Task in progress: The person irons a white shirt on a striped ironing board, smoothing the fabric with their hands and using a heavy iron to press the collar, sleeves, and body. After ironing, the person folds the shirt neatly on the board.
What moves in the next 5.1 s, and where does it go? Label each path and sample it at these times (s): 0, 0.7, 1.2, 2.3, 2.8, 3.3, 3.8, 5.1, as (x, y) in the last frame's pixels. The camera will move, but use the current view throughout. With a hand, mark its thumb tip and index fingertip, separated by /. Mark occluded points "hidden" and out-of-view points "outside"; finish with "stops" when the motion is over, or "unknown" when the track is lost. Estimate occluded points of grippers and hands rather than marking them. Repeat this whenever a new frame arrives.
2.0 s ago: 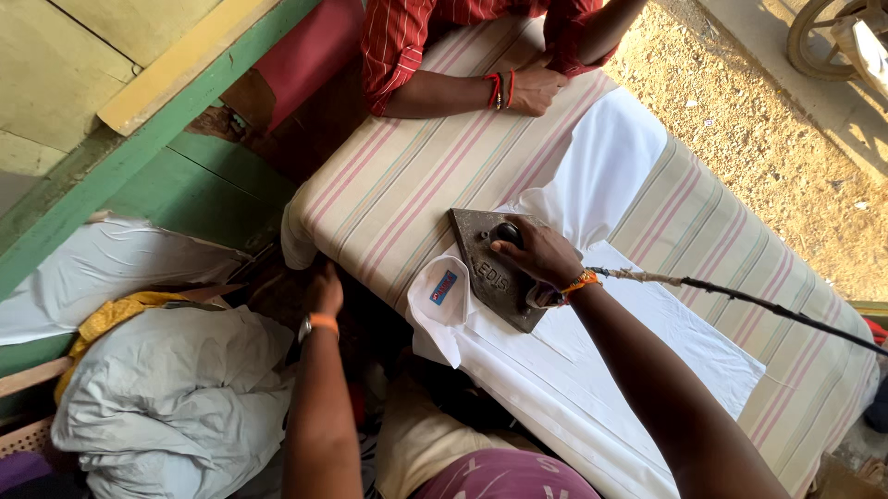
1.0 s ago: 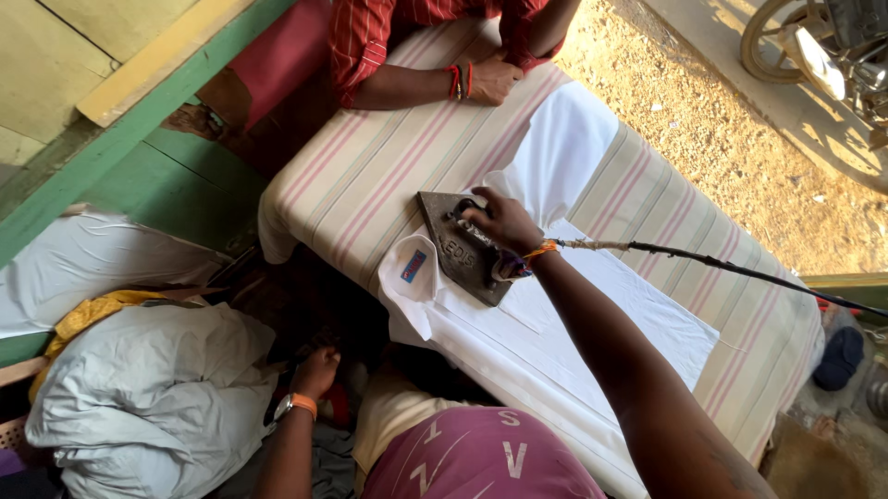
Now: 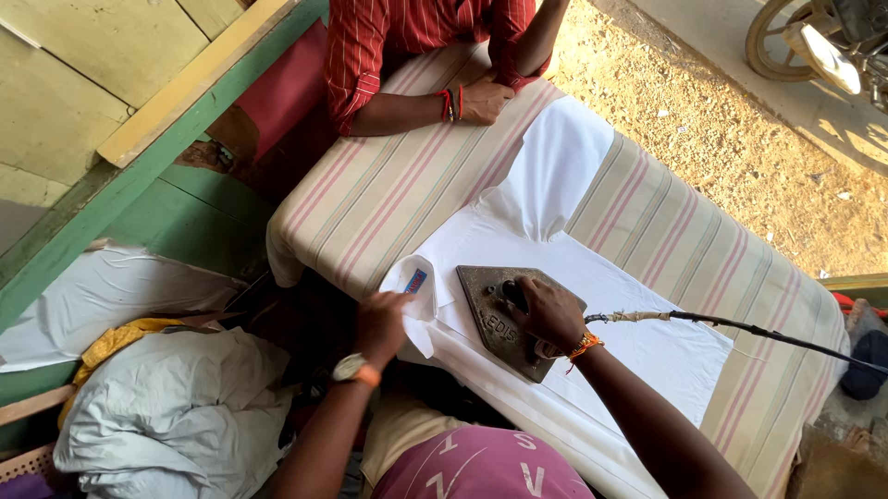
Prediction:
heavy metal iron: (516, 317) (520, 310) (507, 300) (492, 257) (468, 248) (469, 250) (470, 251) (541, 334)
white shirt: (562, 284) (565, 267) (579, 285) (553, 318) (543, 308) (543, 308) (543, 308) (552, 282)
left hand: (398, 310)/(410, 299) (424, 286)/(424, 291) (433, 273)/(424, 273) (439, 294)/(423, 261) (433, 292)/(420, 258) (379, 254)/(336, 235) (379, 256)/(334, 234) (430, 305)/(433, 296)
right hand: (512, 309)/(517, 283) (523, 310)/(525, 296) (505, 308)/(510, 296) (494, 246)/(505, 233) (461, 242)/(476, 226) (452, 235)/(466, 219) (463, 216)/(465, 217) (536, 330)/(545, 316)

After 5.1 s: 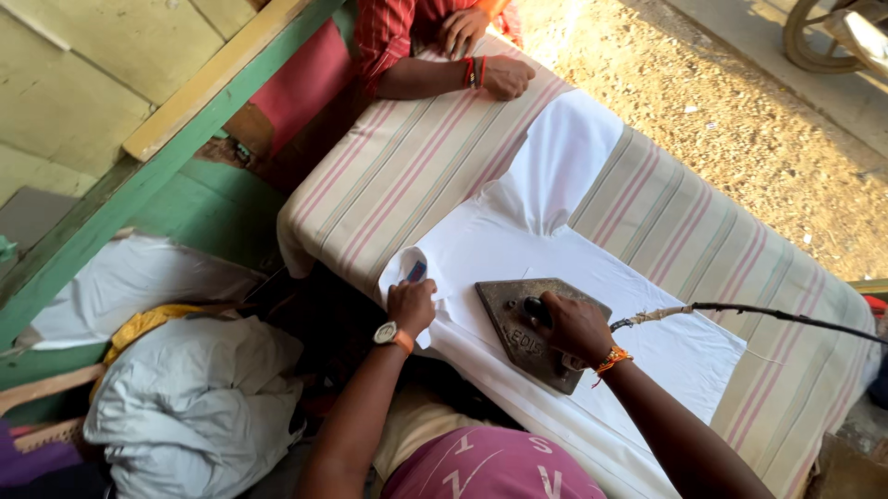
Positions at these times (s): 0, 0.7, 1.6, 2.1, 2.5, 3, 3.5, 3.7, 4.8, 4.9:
heavy metal iron: (541, 327) (511, 311) (491, 293) (530, 288) (589, 281) (603, 284) (581, 276) (573, 276) (543, 278) (547, 264)
white shirt: (555, 274) (572, 277) (554, 328) stops
left hand: (432, 298)/(435, 289) (426, 294)/(437, 292) (475, 266)/(471, 268) (518, 291)/(522, 283) (576, 277)/(571, 268) (595, 282)/(596, 273) (553, 391)/(576, 358) (495, 406)/(510, 360) (485, 370)/(483, 368) (485, 372)/(483, 370)
right hand: (537, 323)/(546, 309) (509, 309)/(517, 294) (489, 324)/(495, 292) (585, 407)/(588, 407) (646, 347)/(678, 328) (666, 352)/(701, 334) (608, 308)/(636, 281) (558, 279)/(580, 259) (565, 259)/(587, 254) (570, 240)/(590, 237)

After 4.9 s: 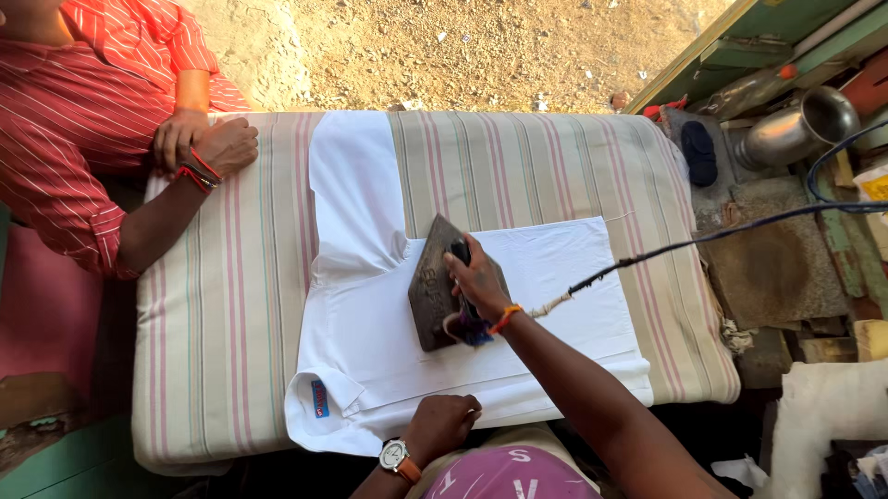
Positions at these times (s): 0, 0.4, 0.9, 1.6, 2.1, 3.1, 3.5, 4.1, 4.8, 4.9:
heavy metal iron: (447, 284) (448, 245) (499, 308) (510, 244) (537, 259) (553, 269) (582, 233) (590, 225) (603, 290) (599, 293)
left hand: (477, 416)/(474, 414) (481, 421)/(479, 399) (490, 399)/(489, 393) (548, 383)/(549, 375) (578, 391)/(574, 387) (464, 313)/(452, 281) (502, 334)/(486, 303) (590, 398)/(573, 360) (578, 387)/(561, 359) (567, 369)/(553, 353)
right hand: (445, 255)/(459, 233) (446, 223)/(454, 185) (494, 294)/(508, 258) (493, 223)/(502, 187) (528, 246)/(527, 209) (542, 256)/(561, 226) (577, 229)/(595, 212) (601, 197)/(587, 188) (608, 278)/(622, 265) (604, 279)/(621, 271)

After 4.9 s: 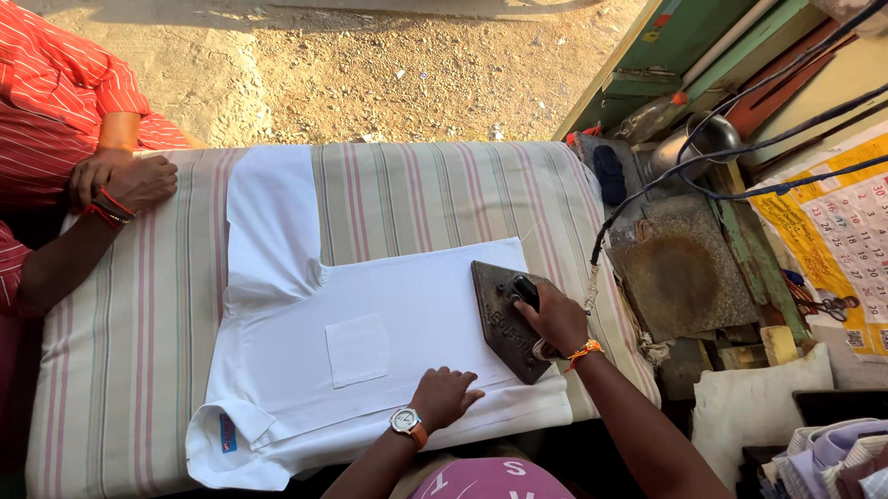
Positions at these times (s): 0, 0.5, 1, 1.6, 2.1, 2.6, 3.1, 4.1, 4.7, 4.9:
heavy metal iron: (516, 317) (505, 296) (478, 270) (455, 277) (426, 307) (353, 330) (355, 322) (483, 266) (527, 309) (538, 331)
left hand: (482, 396)/(473, 380) (411, 343)/(395, 313) (411, 345)/(392, 316) (405, 386)/(385, 354) (387, 435)/(365, 410) (363, 451)/(356, 442) (403, 453)/(399, 444) (450, 444)/(443, 439) (506, 428)/(501, 422) (515, 413)/(510, 409)
right hand: (517, 304)/(536, 295) (502, 285)/(519, 273) (472, 267)/(485, 252) (451, 267)/(458, 243) (424, 303)/(446, 260) (345, 323)/(347, 286) (332, 310)/(329, 269) (490, 255)/(482, 231) (530, 316)/(533, 298) (549, 338)/(545, 325)

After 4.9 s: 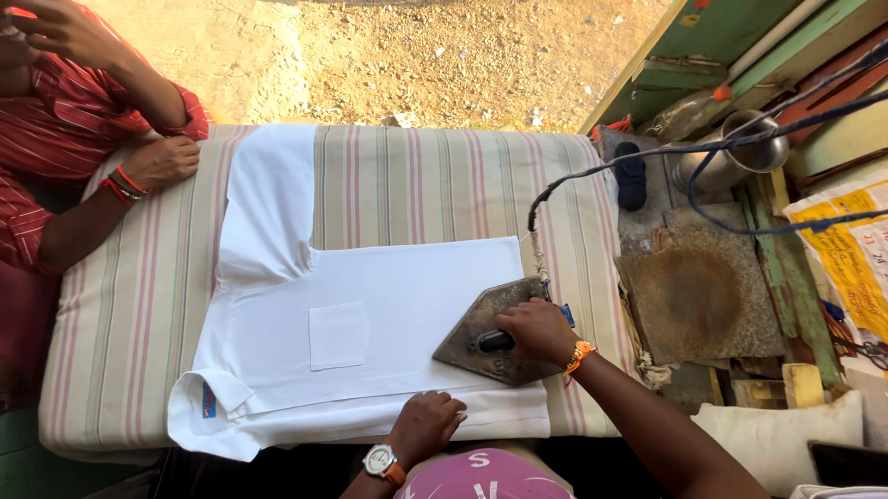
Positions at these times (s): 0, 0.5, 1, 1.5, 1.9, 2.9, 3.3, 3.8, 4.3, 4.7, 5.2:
heavy metal iron: (499, 337) (489, 288) (459, 285) (308, 342) (249, 345) (461, 297) (492, 281) (491, 254) stops
left hand: (463, 417)/(460, 412) (405, 411)/(401, 406) (313, 420)/(292, 391) (306, 408)/(296, 406) (284, 442)/(280, 440) (365, 433)/(366, 429) (260, 428)/(260, 419) (208, 457)/(196, 426) (244, 404)/(231, 360) (259, 386)/(256, 374) (246, 368)/(239, 363)
right hand: (510, 345)/(507, 331) (486, 285)/(505, 276) (466, 278)/(470, 262) (291, 332)/(282, 304) (226, 337)/(219, 313) (468, 285)/(483, 252) (489, 278)/(510, 234) (475, 282)/(472, 260) (471, 349)/(468, 350) (365, 422)/(355, 406) (514, 370)/(521, 348)

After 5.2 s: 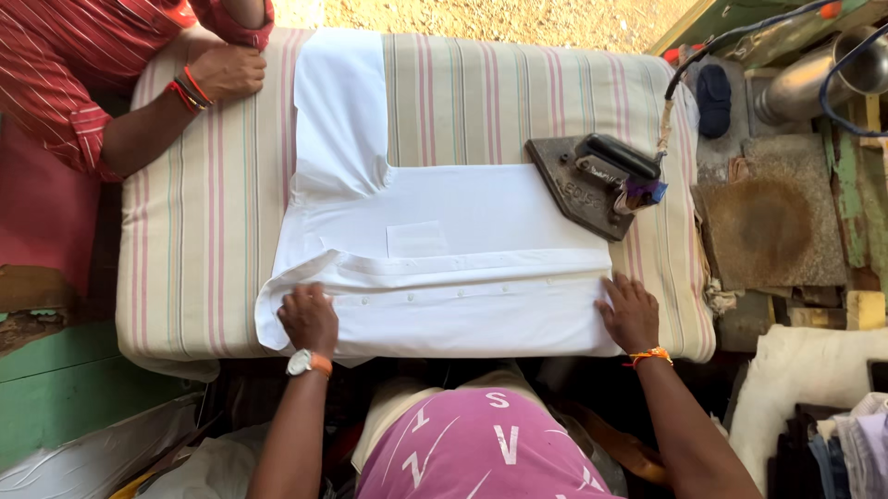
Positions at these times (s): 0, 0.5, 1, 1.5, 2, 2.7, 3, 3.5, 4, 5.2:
heavy metal iron: (594, 182) (594, 182) (594, 182) (594, 182) (594, 182) (594, 182) (590, 180) (528, 236) (380, 240) (629, 246)
white shirt: (437, 249) (451, 254) (422, 258) (436, 256) (441, 256) (439, 253) (437, 258) (433, 257) (436, 279) (436, 259)
left hand: (332, 299)/(324, 294) (423, 291)/(438, 264) (361, 337)/(358, 326) (326, 294)/(323, 297) (333, 305)/(314, 303) (317, 311)/(294, 312) (317, 315)/(294, 317) (322, 311)/(301, 309) (318, 307)/(298, 306) (319, 320)/(293, 328)
right hand: (600, 302)/(608, 280) (534, 274)/(531, 273) (587, 277)/(597, 279) (353, 322)/(350, 306) (353, 330)/(341, 320) (616, 257)/(633, 226) (592, 163)/(600, 139) (534, 228)/(532, 217) (375, 243)/(341, 226) (645, 236)/(641, 205)

